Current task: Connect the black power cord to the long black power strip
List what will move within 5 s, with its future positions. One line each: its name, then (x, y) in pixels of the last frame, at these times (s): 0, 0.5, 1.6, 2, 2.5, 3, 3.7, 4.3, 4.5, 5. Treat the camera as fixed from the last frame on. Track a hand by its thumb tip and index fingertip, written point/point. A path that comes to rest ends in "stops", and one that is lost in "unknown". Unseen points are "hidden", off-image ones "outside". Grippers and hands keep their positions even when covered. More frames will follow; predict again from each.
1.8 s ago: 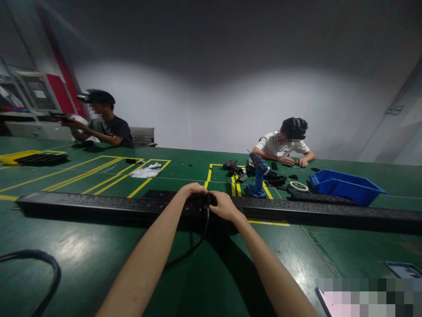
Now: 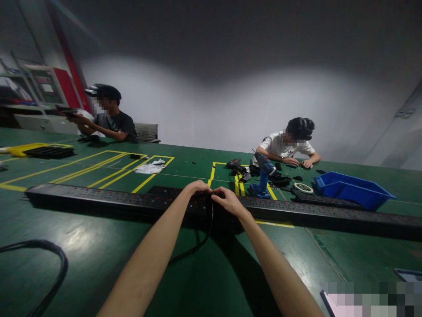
right hand: (213, 196)/(212, 193) (213, 204)/(212, 193) (212, 199)/(212, 192) (212, 204)/(211, 193) (213, 199)/(211, 193) (211, 197)/(211, 193) (215, 199)/(214, 196) (213, 195)/(212, 192) (214, 198)/(212, 193) (212, 200)/(213, 194)

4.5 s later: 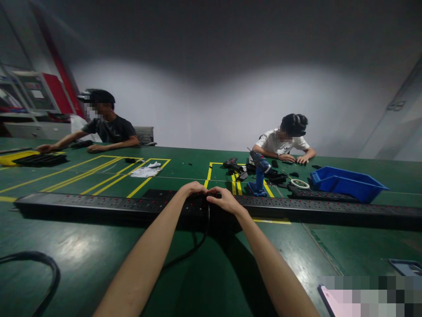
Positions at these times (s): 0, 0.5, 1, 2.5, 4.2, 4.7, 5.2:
black power cord with plug: (210, 196) (210, 197) (210, 195) (209, 196) (232, 197) (258, 223) (259, 231)
right hand: (210, 198)/(208, 193) (208, 200)/(209, 194) (210, 195)/(209, 190) (211, 193)/(206, 192) (235, 207)/(226, 191) (250, 215)/(253, 217) (253, 197)/(255, 199)

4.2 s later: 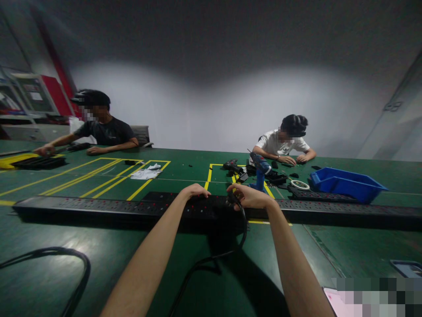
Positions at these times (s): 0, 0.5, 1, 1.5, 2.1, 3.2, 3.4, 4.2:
black power cord with plug: (233, 199) (259, 225) (260, 233) stops
left hand: (207, 195)/(210, 195) (208, 196)/(211, 194) (208, 196)/(211, 195) (211, 194)/(209, 196) (209, 195)/(206, 197) (200, 194)/(199, 195) stops
right hand: (237, 209)/(227, 193) (252, 217)/(254, 219) (254, 199)/(256, 201) (245, 193)/(248, 199) (244, 192)/(246, 198) (237, 196)/(238, 199) (244, 196)/(243, 195) (261, 235)/(255, 226)

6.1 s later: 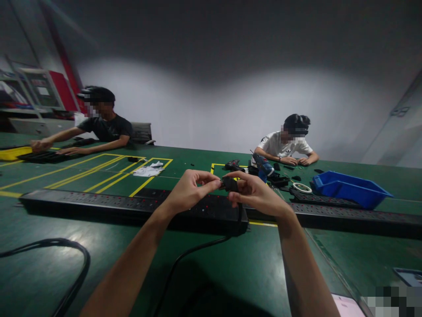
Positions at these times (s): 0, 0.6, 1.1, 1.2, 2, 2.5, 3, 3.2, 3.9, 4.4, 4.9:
black power cord with plug: (230, 185) (232, 182) (230, 179) (230, 180) (222, 184) (219, 185) (227, 183) (217, 183) (207, 195) stops
left hand: (221, 182)/(223, 185) (221, 181)/(223, 183) (216, 179)/(215, 163) (217, 177)/(215, 165) (214, 183)/(216, 176) (210, 181)/(210, 175) (218, 189)/(228, 181) (216, 188)/(223, 180) (215, 196)/(216, 190) stops
right hand: (230, 196)/(223, 180) (232, 191)/(224, 175) (230, 187)/(225, 172) (229, 188)/(224, 173) (223, 192)/(219, 180) (220, 190)/(222, 181) (222, 187)/(222, 177) (223, 184)/(219, 176) (240, 176)/(235, 175) (239, 178)/(235, 178) (237, 179)/(233, 180)

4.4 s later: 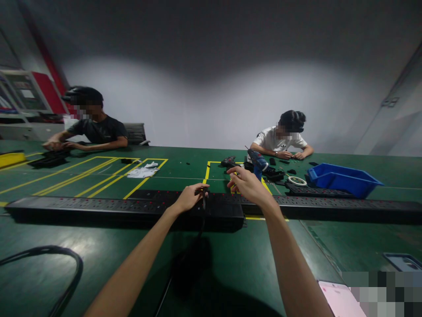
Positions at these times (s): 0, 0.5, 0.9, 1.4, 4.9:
left hand: (208, 193)/(210, 187) (208, 194)/(211, 187) (207, 195)/(210, 188) (207, 196)/(211, 189) (219, 180)/(217, 177)
right hand: (231, 175)/(227, 175) (229, 175)/(226, 176) (229, 176)/(225, 177) (221, 184)/(217, 186) (198, 179)/(201, 181)

